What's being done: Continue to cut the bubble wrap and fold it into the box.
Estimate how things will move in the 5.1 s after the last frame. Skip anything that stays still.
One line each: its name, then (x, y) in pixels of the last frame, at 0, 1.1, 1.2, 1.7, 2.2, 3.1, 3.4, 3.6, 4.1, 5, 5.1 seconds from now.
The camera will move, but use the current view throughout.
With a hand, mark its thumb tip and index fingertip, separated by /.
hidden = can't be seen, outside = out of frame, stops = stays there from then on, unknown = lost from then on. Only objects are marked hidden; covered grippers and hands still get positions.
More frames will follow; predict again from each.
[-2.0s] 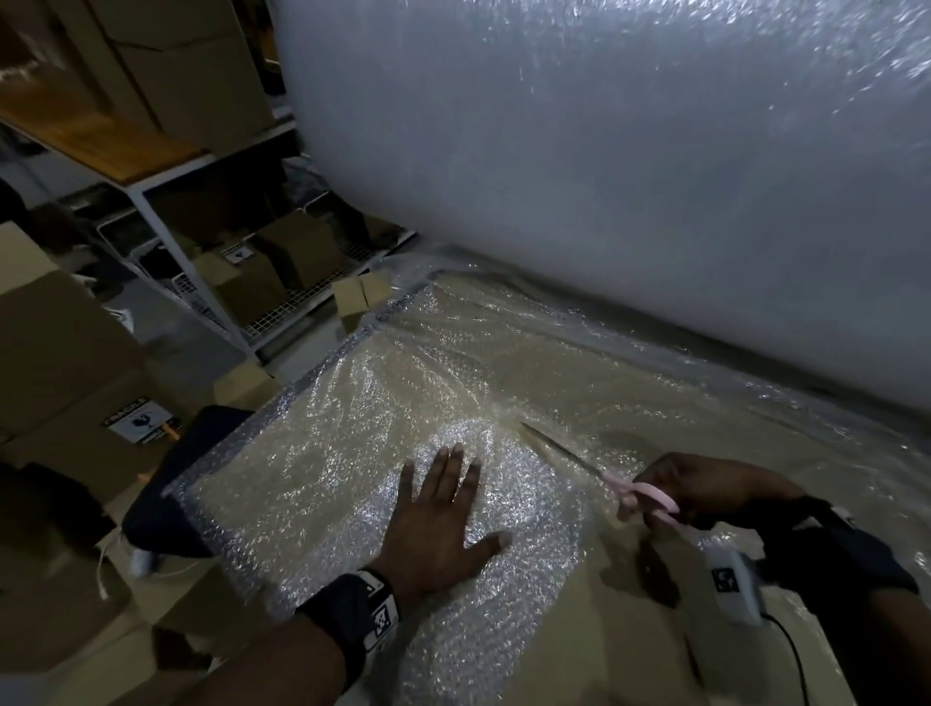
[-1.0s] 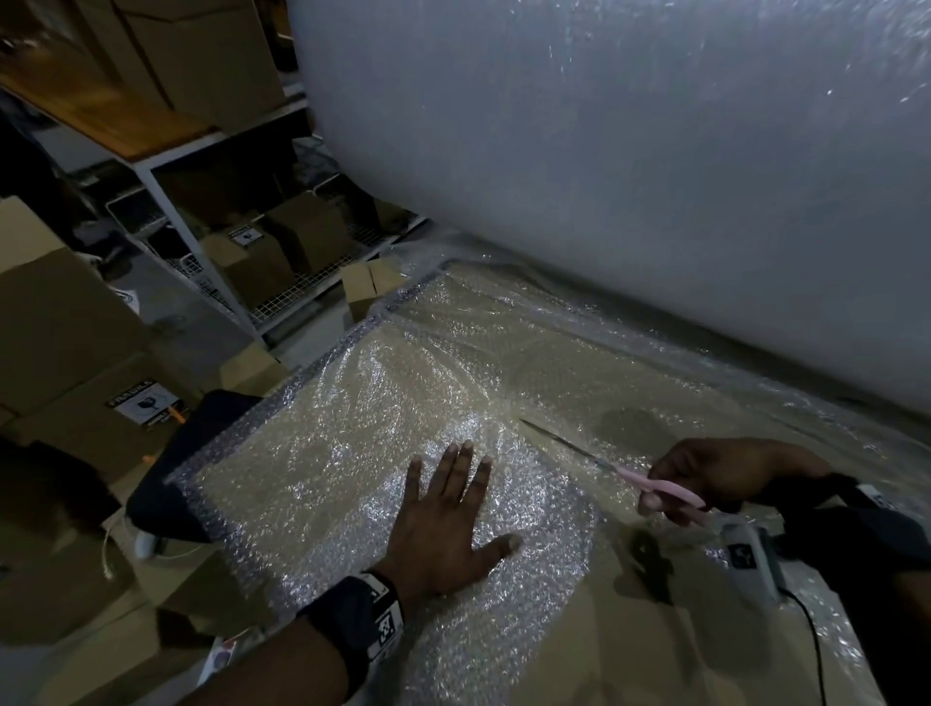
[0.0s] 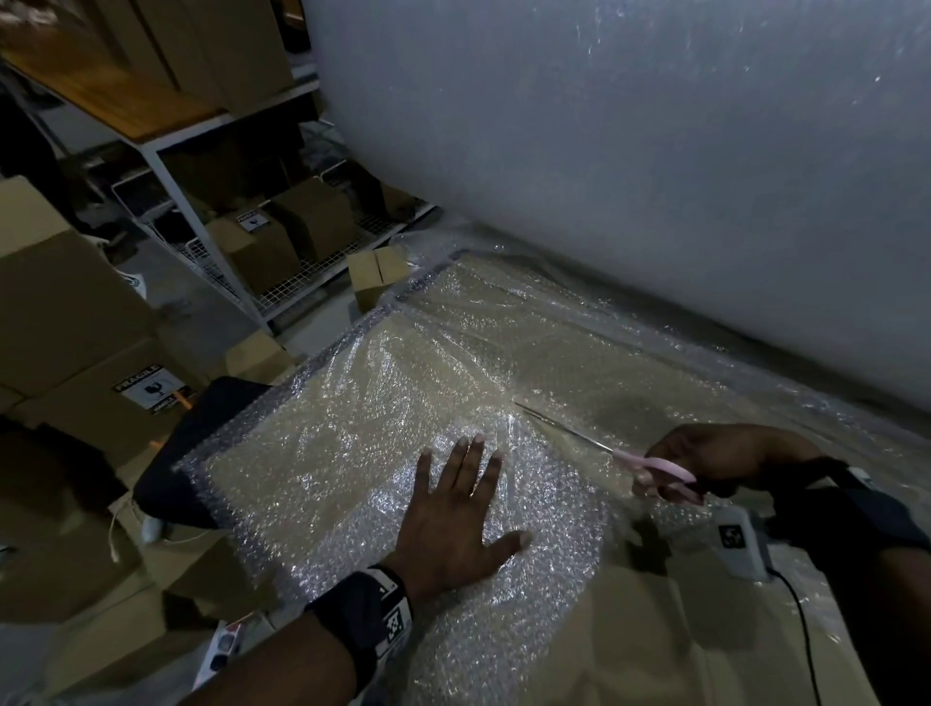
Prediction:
pink-handled scissors: (617, 454) (533, 421) (528, 418) (522, 412) (519, 406) (529, 414) (525, 406) (525, 403) (573, 459) outside outside
right hand: (642, 477)/(653, 495) (539, 428)/(545, 455) (535, 424)/(539, 451) (536, 418)/(532, 444) (523, 405)/(526, 439) (538, 427)/(546, 449) (537, 425)/(547, 445) (543, 422)/(541, 439) (592, 484)/(607, 503) outside outside

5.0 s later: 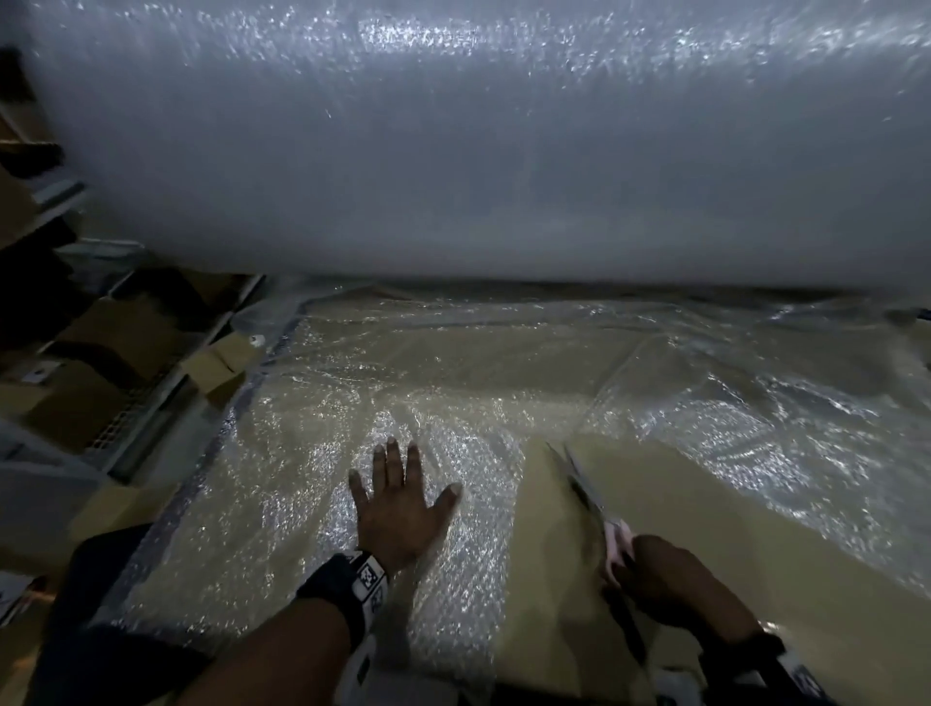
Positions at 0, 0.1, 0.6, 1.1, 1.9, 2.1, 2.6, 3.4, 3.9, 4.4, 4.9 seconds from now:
pink-handled scissors: (605, 521) (609, 525) (589, 535) (593, 543) (578, 544) (578, 544) (578, 544) (578, 544) (578, 544) (578, 544) (581, 532)
cut piece of bubble wrap: (458, 546) (458, 546) (458, 546) (458, 546) (442, 516) (435, 531) (388, 505) (461, 559) (474, 563) (460, 566) (454, 548)
large bubble wrap sheet: (356, 400) (356, 400) (356, 400) (356, 400) (356, 400) (356, 400) (351, 372) (351, 436) (353, 385) (356, 385) (342, 401)
left hand: (456, 481)/(410, 443) (454, 483)/(411, 443) (409, 529)/(395, 487) (373, 668)/(406, 566) (384, 614)/(397, 577) (391, 652)/(400, 610) (252, 421)/(267, 410) (368, 598)/(388, 576) (176, 354)/(161, 342) (308, 444)/(331, 431) (338, 491)/(339, 459)
right hand: (609, 550)/(623, 530) (616, 550)/(631, 537) (597, 552)/(623, 595) (609, 551)/(619, 587) (535, 620)/(545, 563) (482, 664)/(466, 581) (471, 536)/(523, 506) (528, 539)/(535, 547) (531, 554)/(541, 544) (525, 566)/(526, 555) (581, 551)/(598, 551)

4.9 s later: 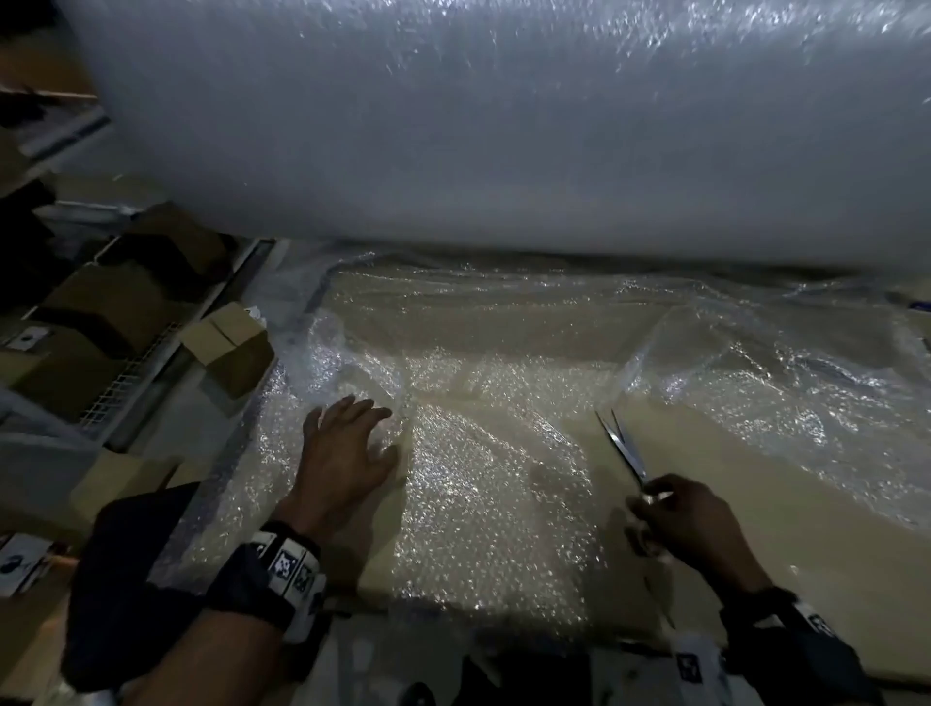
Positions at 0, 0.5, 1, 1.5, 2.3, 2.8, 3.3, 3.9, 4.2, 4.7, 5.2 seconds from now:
pink-handled scissors: (644, 480) (660, 490) (624, 508) (370, 487) (344, 463) (341, 459) (340, 456) (353, 421) (362, 418) (356, 424) (367, 441)
large bubble wrap sheet: (356, 371) (361, 391) (343, 387) (357, 341) (365, 347) stops
left hand: (395, 447)/(389, 418) (416, 492)/(404, 476) (409, 456)/(406, 434) (390, 415)/(394, 377) (382, 425)/(395, 391) stops
right hand: (630, 503)/(645, 503) (651, 527)/(679, 544) (649, 546)/(652, 566) (402, 526)/(394, 535) (351, 515)/(374, 534) (358, 505)/(364, 525) (361, 505)/(360, 520) (366, 446)/(369, 477) (375, 447)/(373, 471) (362, 472)/(371, 477) (374, 488)/(383, 497)

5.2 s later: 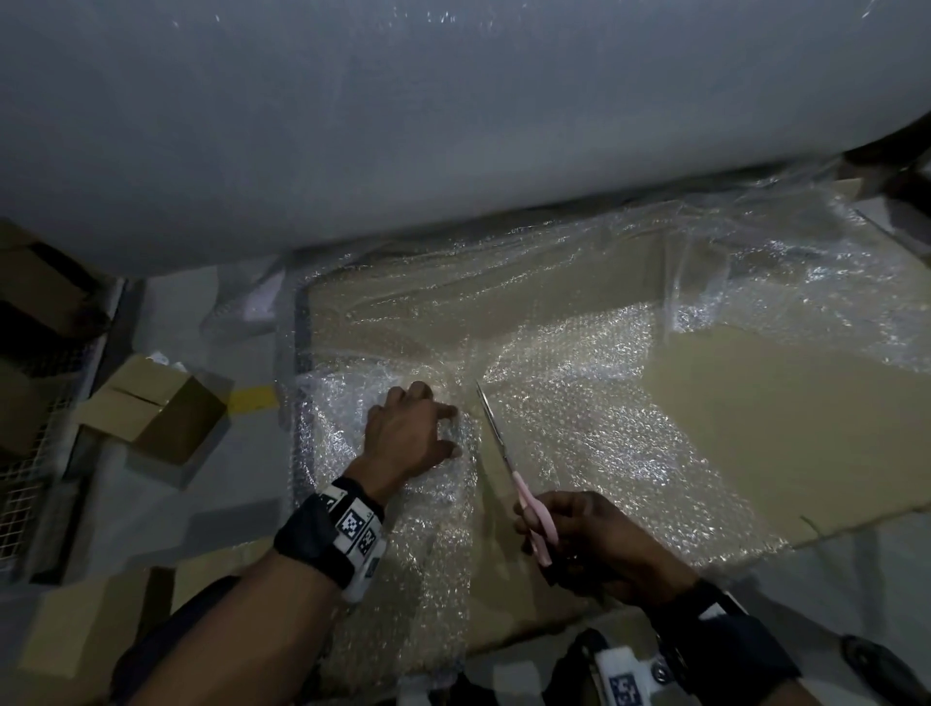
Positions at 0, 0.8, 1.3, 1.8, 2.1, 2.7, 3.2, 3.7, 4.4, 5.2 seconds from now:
pink-handled scissors: (516, 477) (516, 478) (556, 490) (838, 393) (923, 358) outside outside stops
cut piece of bubble wrap: (618, 469) (618, 469) (618, 469) (618, 469) (618, 469) (629, 485) (654, 458) (651, 292) (648, 287) (711, 282)
large bubble wrap sheet: (393, 364) (393, 363) (386, 364) (394, 361) (413, 371) stops
left hand: (463, 446)/(455, 405) (467, 446)/(457, 405) (467, 443)/(457, 400) (494, 435)/(472, 390) (569, 433)/(537, 399) (627, 388)/(615, 363) (642, 339)/(652, 313) (548, 238)/(570, 202) (541, 193)/(536, 167) (692, 226)/(707, 214)
right hand: (525, 522)/(519, 524) (522, 521)/(519, 523) (561, 546)/(556, 546) (749, 438)/(776, 462) (781, 411)/(802, 415) (790, 408)/(796, 414) (708, 442)/(703, 383) (838, 306)/(816, 314) (797, 210)/(799, 210) (756, 264)/(770, 254)

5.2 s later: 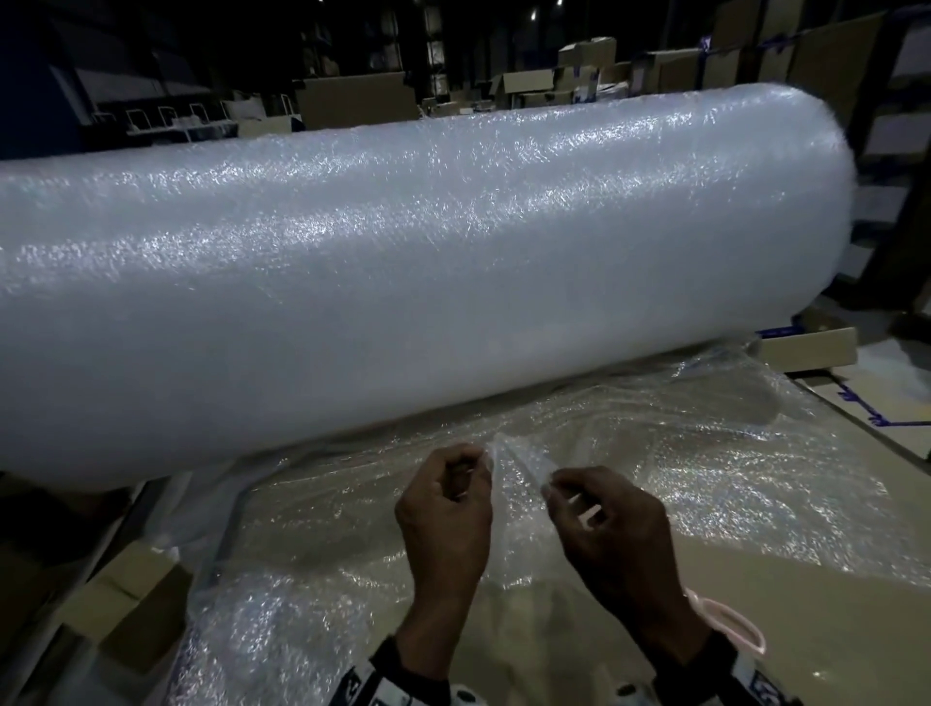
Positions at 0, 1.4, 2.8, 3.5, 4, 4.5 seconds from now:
cut piece of bubble wrap: (516, 509) (444, 534) (475, 497) (441, 506) (466, 632) (512, 654)
left hand: (484, 460)/(482, 455) (370, 441)/(363, 400) (391, 470)/(388, 455) (326, 437)/(322, 431) (356, 570)/(360, 583) (522, 610)/(520, 536)
right hand: (548, 493)/(551, 486) (515, 505)/(504, 451) (575, 470)/(576, 468) (530, 522)/(521, 431) (549, 561)/(539, 572) (555, 624)/(552, 609)

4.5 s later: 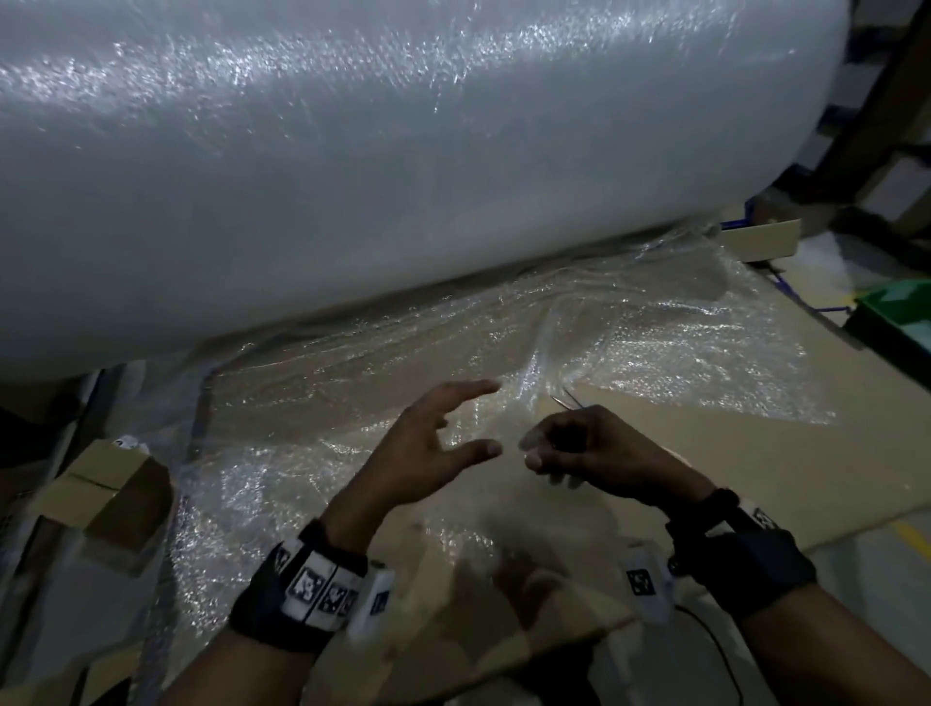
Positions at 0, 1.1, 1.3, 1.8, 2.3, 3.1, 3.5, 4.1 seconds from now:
cut piece of bubble wrap: (487, 488) (544, 414) (537, 399) (545, 382) (533, 375) (491, 367) (506, 406) (921, 418)
left hand: (500, 446)/(497, 386) (518, 347)/(511, 342) (507, 335)/(499, 330) (494, 305)/(530, 309) (546, 331)/(545, 258) (442, 349)/(440, 338) (478, 383)/(470, 368) (892, 384)/(847, 345)
right hand: (528, 456)/(525, 447) (582, 359)/(576, 355) (596, 347)/(588, 344) (609, 331)/(595, 322) (600, 310)/(580, 276) (578, 281)/(579, 283) (658, 376)/(644, 375) outside/(906, 425)

